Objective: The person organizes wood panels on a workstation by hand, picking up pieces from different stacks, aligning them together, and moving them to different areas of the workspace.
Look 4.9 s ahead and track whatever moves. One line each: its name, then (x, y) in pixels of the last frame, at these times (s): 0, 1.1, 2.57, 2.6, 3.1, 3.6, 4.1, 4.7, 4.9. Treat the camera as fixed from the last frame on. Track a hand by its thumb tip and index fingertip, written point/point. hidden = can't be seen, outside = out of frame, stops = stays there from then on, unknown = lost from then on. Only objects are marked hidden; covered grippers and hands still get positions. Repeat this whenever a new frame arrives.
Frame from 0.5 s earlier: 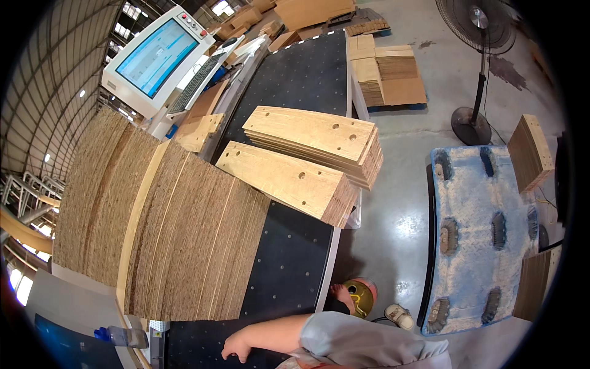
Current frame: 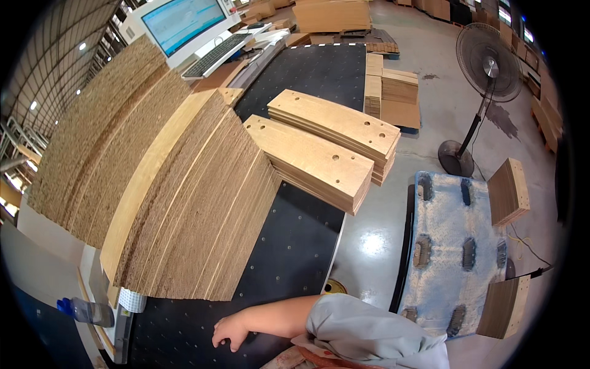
right hand: (238, 350)/(219, 346) (241, 322)/(234, 317) (199, 359)/(198, 356) (199, 358)/(197, 355) (203, 366)/(200, 361) (203, 367)/(199, 362) stops

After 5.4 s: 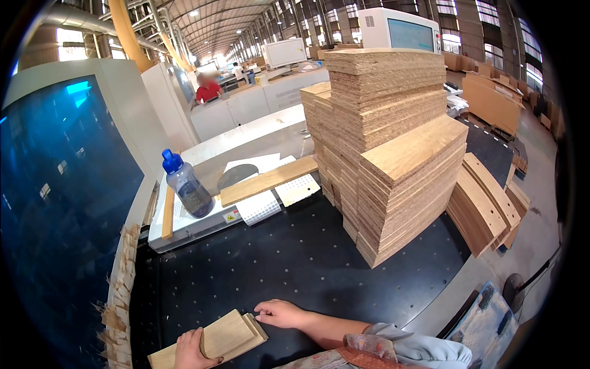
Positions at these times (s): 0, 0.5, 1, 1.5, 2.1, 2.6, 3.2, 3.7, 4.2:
wood panel with drilled holes: hidden hidden (237, 232) (237, 232) (244, 231) (249, 233) (276, 252) (283, 268) (283, 268)
left hand: (219, 360)/(200, 329) (223, 361)/(203, 330) (223, 361)/(202, 331) (217, 309)/(193, 279) (210, 247)/(200, 248) (239, 265)/(223, 237) (257, 281)/(248, 255) (213, 368)/(199, 331) (207, 360)/(197, 323)
right hand: (259, 318)/(258, 311) (259, 319)/(257, 311) (258, 319)/(257, 311) (266, 321)/(263, 313) (266, 327)/(261, 319) stops

